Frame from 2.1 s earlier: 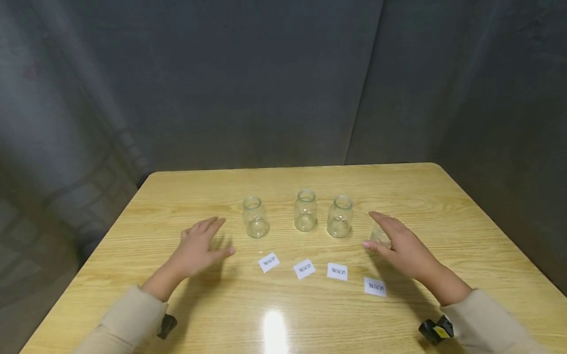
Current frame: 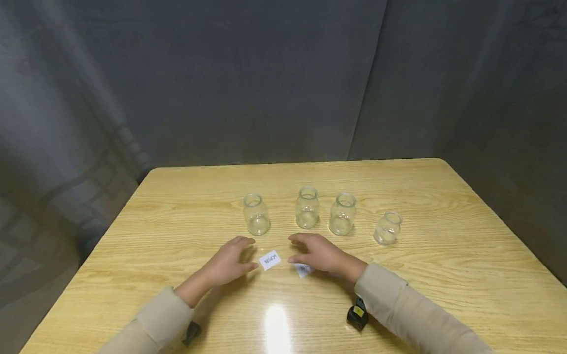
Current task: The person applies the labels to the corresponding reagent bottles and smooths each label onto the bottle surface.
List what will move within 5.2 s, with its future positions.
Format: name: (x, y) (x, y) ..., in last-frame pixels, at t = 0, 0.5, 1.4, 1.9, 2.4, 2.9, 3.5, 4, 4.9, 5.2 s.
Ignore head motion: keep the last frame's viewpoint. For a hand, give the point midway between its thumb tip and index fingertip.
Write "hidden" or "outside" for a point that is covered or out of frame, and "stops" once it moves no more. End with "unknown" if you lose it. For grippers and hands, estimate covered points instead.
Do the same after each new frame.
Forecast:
white printed label: (270, 260) (270, 260) (268, 259) (268, 260) (268, 260) (270, 256) (274, 248) (277, 244) (277, 238) (280, 244)
left hand: (258, 255) (262, 257) (266, 262) (267, 263) (267, 262) (267, 257) (271, 250) (272, 248) stops
right hand: (292, 251) (282, 253) (274, 259) (276, 262) (276, 261) (276, 256) (281, 248) (280, 244) (283, 237) (283, 239)

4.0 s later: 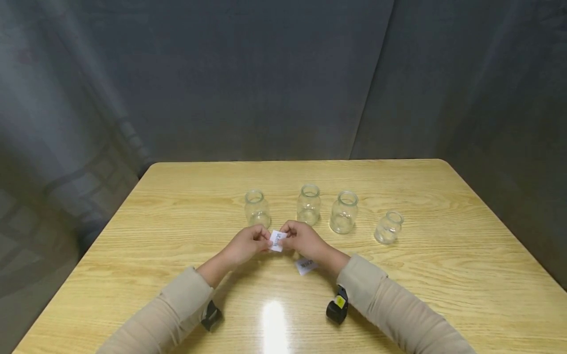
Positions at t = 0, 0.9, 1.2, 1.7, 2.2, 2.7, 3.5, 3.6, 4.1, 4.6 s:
white printed label: (278, 241) (278, 235) (282, 241) (285, 248) (287, 252) (282, 249) (281, 251) stops
left hand: (274, 245) (276, 246) (277, 243) (278, 246) (279, 250) (275, 249) (283, 251) (283, 252) (280, 253) (276, 253)
right hand: (282, 241) (285, 234) (285, 237) (285, 243) (286, 246) (290, 240) (281, 250) (282, 251) stops

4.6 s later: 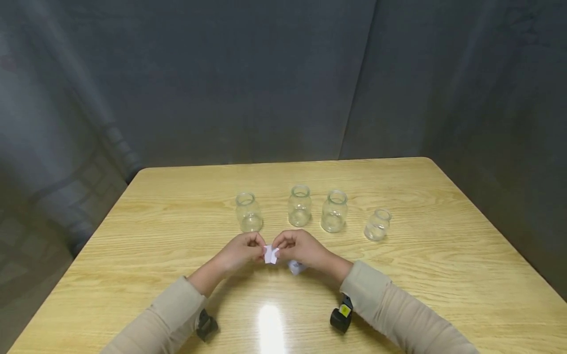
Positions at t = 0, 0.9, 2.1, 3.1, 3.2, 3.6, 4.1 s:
white printed label: (275, 255) (275, 256) (274, 252) (268, 254) (268, 251) (264, 243) (262, 238)
blank label backing paper: (268, 255) (265, 256) (259, 261) (260, 268) stops
left hand: (268, 254) (264, 254) (260, 257) (263, 251) (262, 250) (258, 243) (255, 239)
right hand: (277, 254) (278, 256) (278, 247) (272, 245) (272, 245) (273, 240) (270, 235)

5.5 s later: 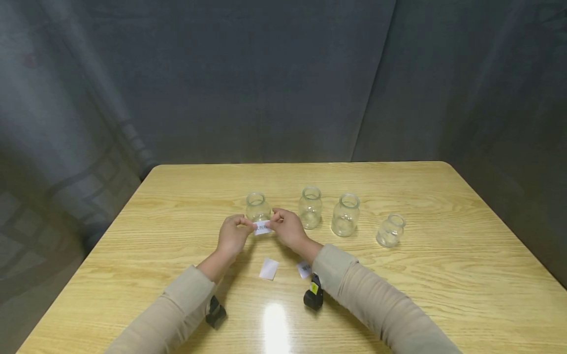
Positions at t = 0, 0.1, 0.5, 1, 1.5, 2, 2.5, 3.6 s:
right hand: (270, 226) (269, 226) (270, 224) (270, 222) (268, 214) (267, 216) (267, 217) (270, 219)

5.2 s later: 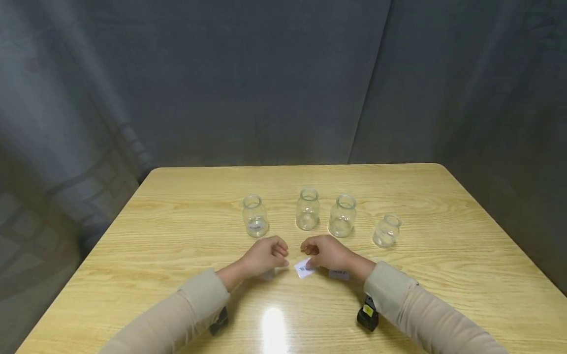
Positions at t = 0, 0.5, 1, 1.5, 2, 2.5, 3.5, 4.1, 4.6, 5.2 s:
white printed label: (305, 268) (305, 267) (306, 266) (306, 255) (305, 242) (301, 236) (306, 243) (306, 246) (304, 244) (301, 243)
left hand: (291, 260) (296, 261) (303, 261) (304, 255) (301, 246) stops
right hand: (306, 259) (312, 269) (312, 268) (311, 254) (309, 248) (307, 239) (307, 239) (307, 242) stops

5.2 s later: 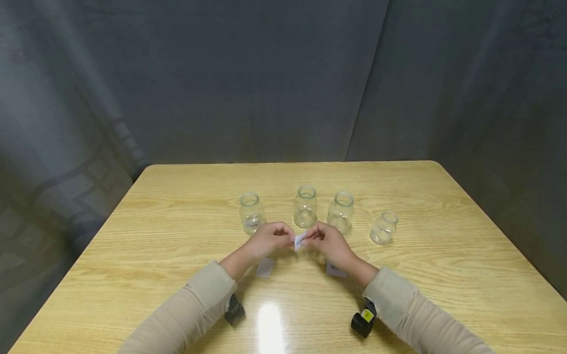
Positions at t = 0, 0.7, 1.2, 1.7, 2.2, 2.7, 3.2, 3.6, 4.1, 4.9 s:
white printed label: (299, 241) (300, 247) (300, 246) (303, 250) (309, 249) (313, 244) (316, 240) (311, 242) (309, 232) (304, 228)
blank label backing paper: hidden hidden hidden (296, 249) (298, 250) (298, 255) (298, 267) stops
left hand: (297, 241) (301, 247) (299, 247) (295, 247) (296, 247) (296, 253) (303, 246) (308, 241) (306, 231) (302, 225)
right hand: (308, 242) (301, 247) (303, 247) (305, 250) (313, 251) (321, 242) (320, 237) (315, 236) (316, 231) (313, 226)

